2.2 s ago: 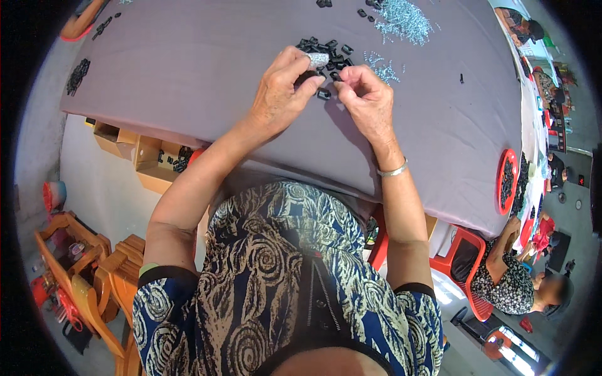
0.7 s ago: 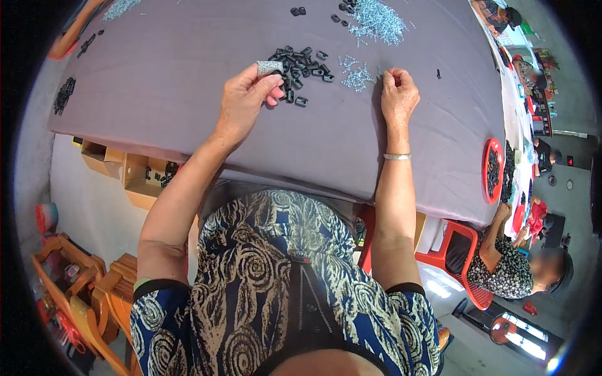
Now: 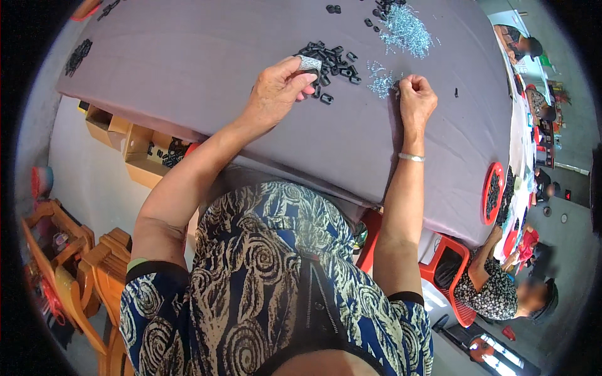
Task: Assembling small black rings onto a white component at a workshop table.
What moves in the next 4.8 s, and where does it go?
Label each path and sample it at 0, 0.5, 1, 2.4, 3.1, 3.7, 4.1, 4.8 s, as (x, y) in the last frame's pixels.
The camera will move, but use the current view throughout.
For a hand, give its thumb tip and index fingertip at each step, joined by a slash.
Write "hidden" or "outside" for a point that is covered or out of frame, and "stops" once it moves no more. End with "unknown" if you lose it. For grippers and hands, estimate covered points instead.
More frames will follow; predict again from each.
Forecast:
small black plastic link: (311, 72) (316, 77) (323, 88) (308, 61) hidden hidden hidden (312, 74)
tiny silver-blue metal pin: (399, 82) (334, 83) (330, 89) hidden hidden hidden hidden hidden
left hand: (313, 76)/(318, 72) (316, 81)/(319, 80) (320, 92)/(322, 91) (305, 63)/(311, 61) (313, 66)/(316, 65) (307, 76)/(309, 76) (306, 81)/(310, 78) (313, 79)/(317, 76)
right hand: (404, 84)/(405, 81) (340, 87)/(340, 86) (336, 92)/(335, 89) (333, 74)/(324, 65) (326, 61)/(326, 57) (328, 68)/(327, 63) (340, 85)/(338, 78) (335, 74)/(327, 72)

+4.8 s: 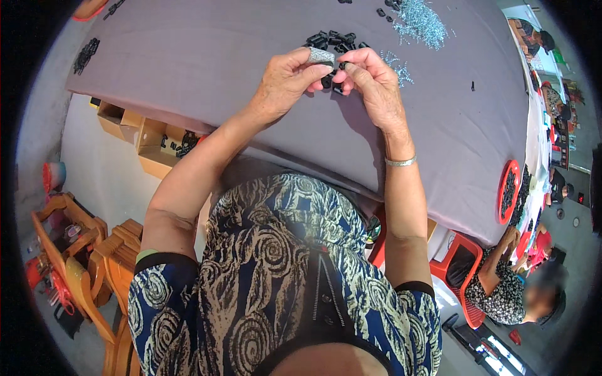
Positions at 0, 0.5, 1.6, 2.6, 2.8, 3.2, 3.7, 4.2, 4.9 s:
small black plastic link: (325, 64) (329, 66) (332, 68) (332, 74) (330, 72) (328, 67) (332, 70) (333, 70) (337, 78)
left hand: (326, 69)/(331, 66) (327, 69)/(332, 69) (328, 74)/(334, 72) (330, 79)/(334, 79) (328, 76)/(334, 78) (328, 70)/(333, 71) (330, 75)/(335, 75) (333, 75)/(339, 70) (336, 90)/(337, 80)
right hand: (348, 65)/(340, 62) (346, 64)/(339, 64) (348, 69)/(343, 64) (344, 74)/(342, 76) (340, 72)/(340, 74) (337, 70)/(337, 72) (342, 73)/(343, 71) (343, 65)/(344, 68) (343, 78)/(349, 86)

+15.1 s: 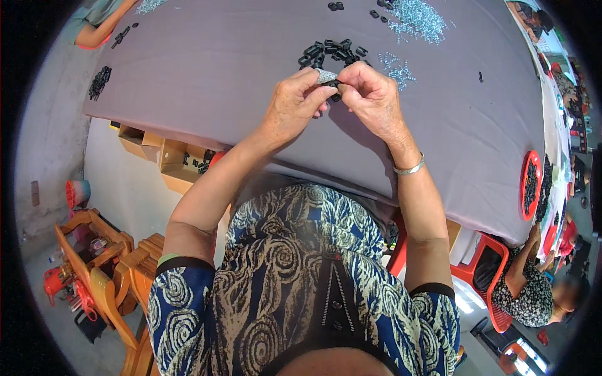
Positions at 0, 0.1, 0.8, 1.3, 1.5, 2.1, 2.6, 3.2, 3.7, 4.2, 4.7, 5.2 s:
right hand: (345, 87)/(345, 84) (346, 87)/(345, 86) (345, 88)/(347, 89) (342, 86)/(345, 88) (343, 86)/(347, 88) (339, 89)/(343, 93) (338, 91)/(343, 96) (337, 90)/(342, 93) (335, 92)/(337, 94) (340, 89)/(344, 92) (349, 89)/(348, 86) (346, 89)/(350, 89)

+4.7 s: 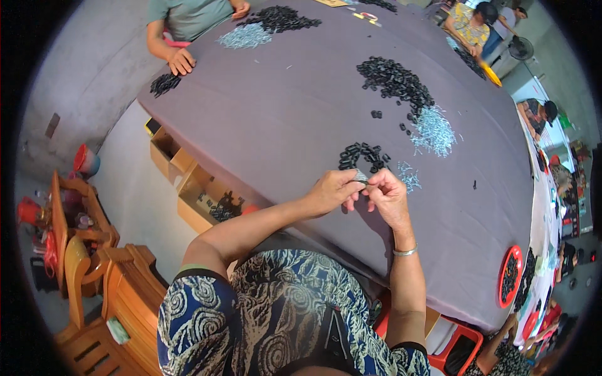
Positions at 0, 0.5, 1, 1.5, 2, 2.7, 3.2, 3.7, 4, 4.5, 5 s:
left hand: (359, 183)/(359, 190) (362, 185)/(361, 192) (360, 184)/(362, 189) (363, 184)/(361, 191) (365, 187)/(370, 181) (365, 200)/(371, 195) (366, 196)/(373, 191) (364, 197)/(371, 192) (364, 197)/(372, 192) (365, 195)/(371, 192) (362, 190)/(369, 187)
right hand: (370, 185)/(371, 182) (368, 185)/(371, 185) (369, 183)/(371, 184) (372, 182)/(375, 184) (374, 181)/(378, 184) (367, 193)/(369, 209) (366, 187)/(371, 202) (366, 187)/(369, 203) (365, 184)/(368, 201) (368, 183)/(366, 203) (371, 177)/(362, 201)

